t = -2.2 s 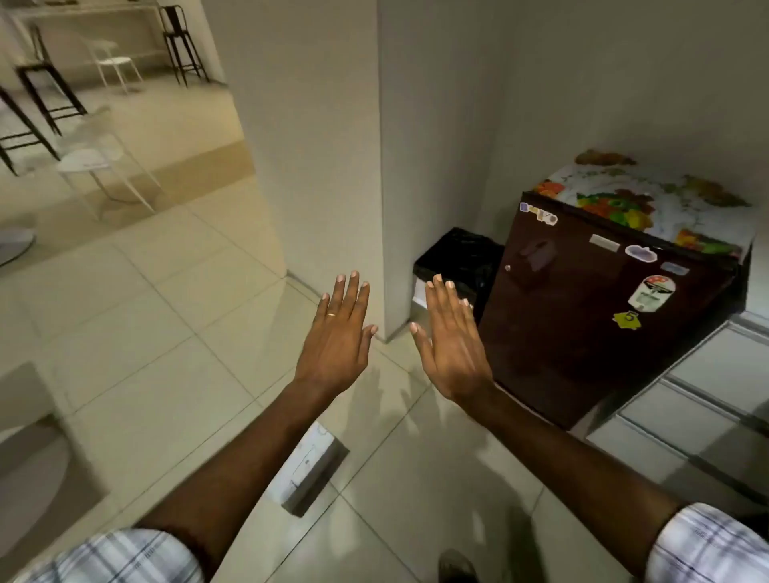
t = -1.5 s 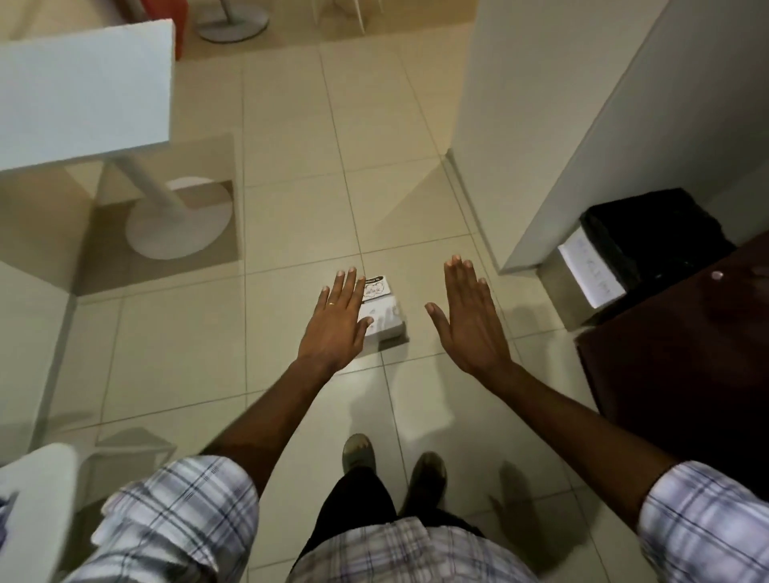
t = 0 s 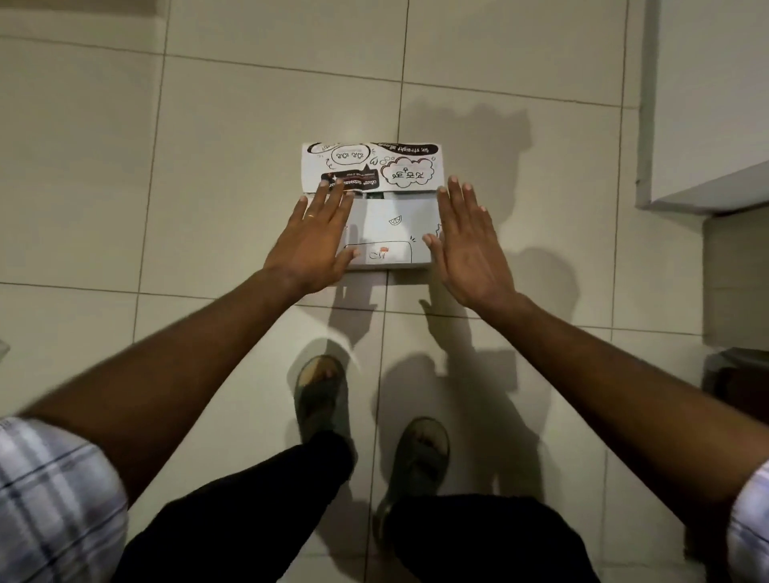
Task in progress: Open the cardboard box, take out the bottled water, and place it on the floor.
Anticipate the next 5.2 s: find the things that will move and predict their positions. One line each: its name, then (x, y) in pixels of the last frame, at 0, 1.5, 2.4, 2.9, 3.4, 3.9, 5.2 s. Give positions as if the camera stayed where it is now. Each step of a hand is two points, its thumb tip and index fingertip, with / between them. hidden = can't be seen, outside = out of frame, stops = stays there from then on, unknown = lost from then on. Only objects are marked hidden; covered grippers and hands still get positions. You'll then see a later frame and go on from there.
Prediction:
cardboard box: (375, 210) (375, 238) (373, 231) (378, 226) stops
teal-capped water bottle: hidden hidden (399, 253) (399, 253) (399, 253) (401, 252) (505, 256)
teal-capped water bottle: hidden hidden (420, 254) (423, 254) (420, 249) (422, 250) (519, 273)
left hand: (355, 245)/(347, 190) (368, 262)/(371, 237) (325, 247)/(314, 218) (339, 260)/(334, 233) (398, 251)/(408, 232) (405, 258)/(412, 243) (516, 251)/(530, 241)
right hand: (431, 235)/(449, 190) (379, 258)/(381, 237) (425, 253)/(441, 222) (420, 259)/(409, 237) (427, 252)/(417, 238) (426, 250)/(420, 236) (528, 269)/(536, 257)

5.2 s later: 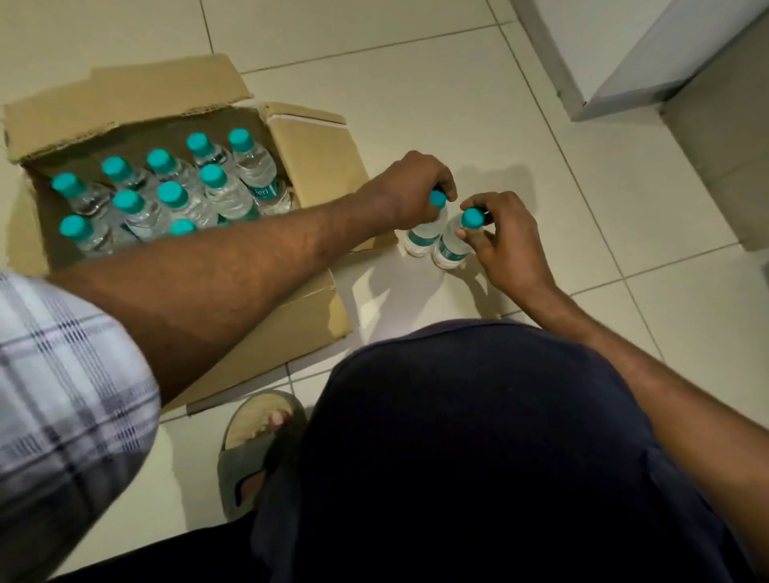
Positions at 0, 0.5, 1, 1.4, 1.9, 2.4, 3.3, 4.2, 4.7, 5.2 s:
teal-capped water bottle: (207, 289) (207, 289) (215, 288) (181, 219) (425, 262) stops
teal-capped water bottle: (238, 247) (238, 247) (243, 263) (236, 199) (469, 263) (460, 270) stops
teal-capped water bottle: (109, 275) (109, 275) (109, 275) (109, 275) (109, 275) (109, 275) (151, 281) (438, 176) stops
teal-capped water bottle: (184, 228) (184, 228) (184, 228) (184, 228) (184, 228) (184, 228) (203, 266) (476, 190) (469, 194) (462, 198)
left hand: (435, 211)/(449, 190) (223, 175)/(230, 165) (218, 291)/(207, 258) (190, 204)/(176, 157) (428, 256)/(439, 229) (387, 236)/(394, 210) (176, 265)/(156, 239) (452, 169)/(452, 142) (387, 138)/(387, 116) (188, 232)/(165, 177)
right hand: (464, 230)/(469, 207) (291, 224)/(279, 178) (241, 260)/(205, 235) (247, 184)/(240, 138) (472, 262)/(474, 229) (422, 264)/(425, 225) (208, 253)/(180, 232) (482, 181)/(485, 162) (405, 157)/(402, 132) (242, 221)/(202, 170)

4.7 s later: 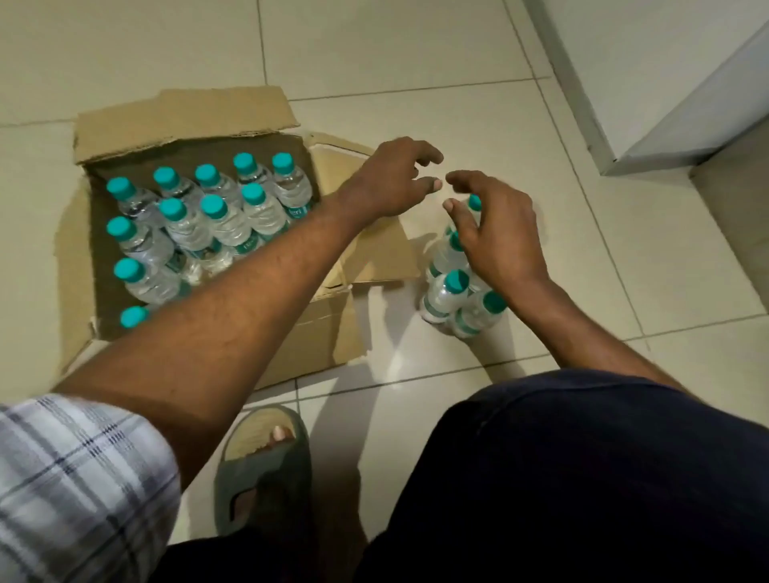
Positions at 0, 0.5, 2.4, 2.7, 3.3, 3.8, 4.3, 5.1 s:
teal-capped water bottle: (148, 323) (148, 323) (148, 323) (148, 323) (158, 313) (459, 182) (555, 268) (536, 261)
teal-capped water bottle: (197, 313) (197, 313) (197, 313) (197, 313) (205, 303) (513, 220) (568, 299) (549, 292)
left hand: (426, 178)/(427, 157) (225, 243)/(213, 190) (364, 279)/(376, 260) (127, 295)/(143, 289) (175, 311)/(167, 282) (526, 151)/(526, 114) (569, 245)/(592, 244) (441, 201)/(447, 174)
right hand: (441, 198)/(440, 174) (276, 239)/(248, 187) (375, 325)/(382, 290) (216, 303)/(193, 277) (201, 302)/(191, 275) (579, 181)/(583, 149) (589, 284)/(603, 270) (461, 194)/(485, 159)

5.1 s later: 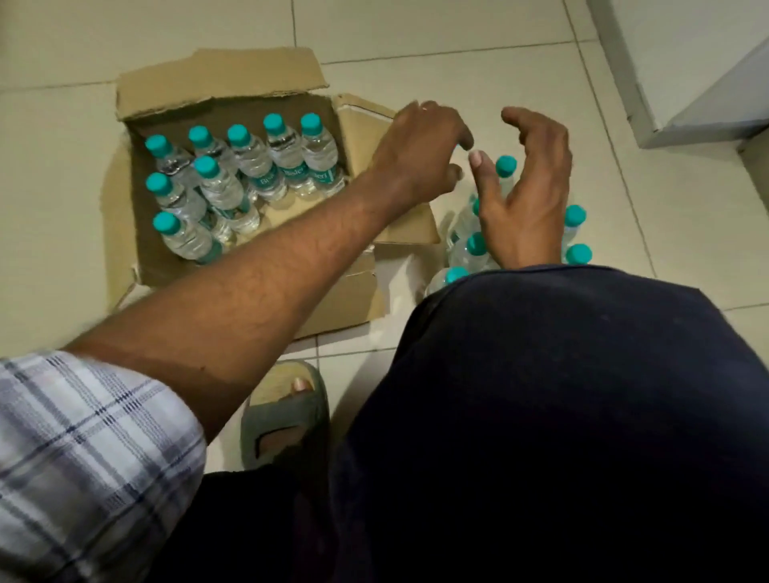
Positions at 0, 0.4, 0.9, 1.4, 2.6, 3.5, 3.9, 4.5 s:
teal-capped water bottle: (187, 238) (187, 238) (178, 253) (223, 216) (588, 330) (552, 318) hidden hidden
teal-capped water bottle: (227, 196) (227, 196) (213, 202) (262, 184) (628, 325) (587, 309) (574, 307) (574, 307)
left hand: (465, 163)/(473, 136) (225, 187)/(211, 156) (177, 241)/(176, 207) (251, 182)/(232, 164) (609, 332)/(618, 312) (542, 295)/(557, 285) (366, 151)/(370, 135) (286, 163)/(277, 106)
right hand: (485, 153)/(512, 117) (274, 191)/(262, 142) (228, 204)/(192, 164) (257, 164)/(244, 132) (616, 329)/(629, 304) (593, 294)/(593, 269) (458, 185)/(452, 154) (323, 175)/(299, 111)

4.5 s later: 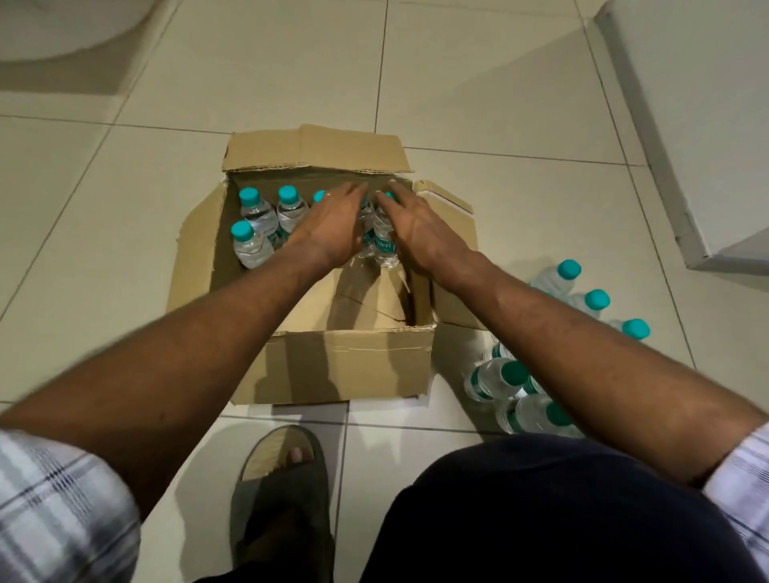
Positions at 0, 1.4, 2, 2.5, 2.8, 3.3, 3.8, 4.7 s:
teal-capped water bottle: (364, 226) (490, 176) (523, 281) (515, 284) stops
teal-capped water bottle: (384, 231) (561, 165) (607, 285) stops
teal-capped water bottle: (252, 246) (252, 246) (252, 246) (252, 246) (252, 246) (255, 258) (273, 269) (633, 311)
teal-capped water bottle: (320, 200) (320, 200) (320, 200) (320, 200) (320, 200) (323, 228) (341, 247) outside
left hand: (361, 231)/(364, 181) (537, 139)/(534, 107) (544, 276)/(546, 254) (545, 261)/(535, 236) (413, 219)/(407, 197) (252, 251)/(250, 218) (283, 259)/(281, 228) (712, 295)/(689, 254)
right hand: (392, 247)/(383, 189) (620, 134)/(627, 100) (630, 284)/(628, 261) (589, 245)/(594, 226) (442, 213)/(441, 193) (327, 234)/(306, 187) (347, 238)/(337, 216) outside

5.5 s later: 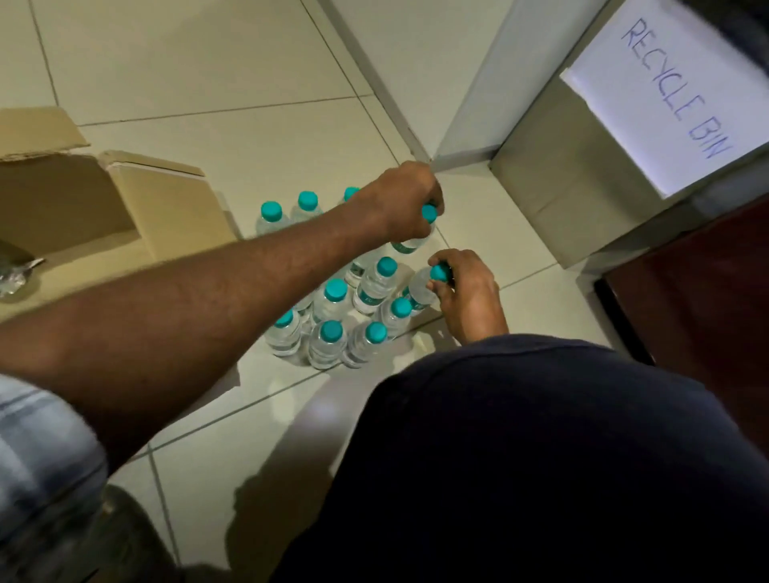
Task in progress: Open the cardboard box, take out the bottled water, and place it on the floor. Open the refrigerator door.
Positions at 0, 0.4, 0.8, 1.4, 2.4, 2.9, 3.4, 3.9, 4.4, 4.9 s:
teal-capped water bottle: (413, 233) (408, 260) (397, 257) stops
teal-capped water bottle: (424, 286) (415, 294) (405, 285) stops
teal-capped water bottle: outside outside outside outside outside (22, 186) (278, 248) (292, 362) (292, 372) (289, 366)
teal-capped water bottle: outside outside outside outside outside (78, 170) (342, 288) (348, 372) (338, 376) (339, 372)
left hand: (425, 222)/(437, 204) (410, 254)/(424, 239) (403, 248)/(424, 219) (44, 153)/(40, 127) outside (46, 120)/(31, 87) (328, 241)/(336, 190) (306, 371)/(320, 347) (301, 370)/(318, 345) (358, 258)/(369, 208)
right hand: (432, 285)/(431, 264) (425, 289)/(425, 270) (425, 278)/(431, 249) (147, 215)/(129, 180) outside (79, 124)/(73, 88) (377, 255)/(373, 218) (370, 373)/(368, 347) (352, 377)/(347, 347) (366, 319)/(389, 276)

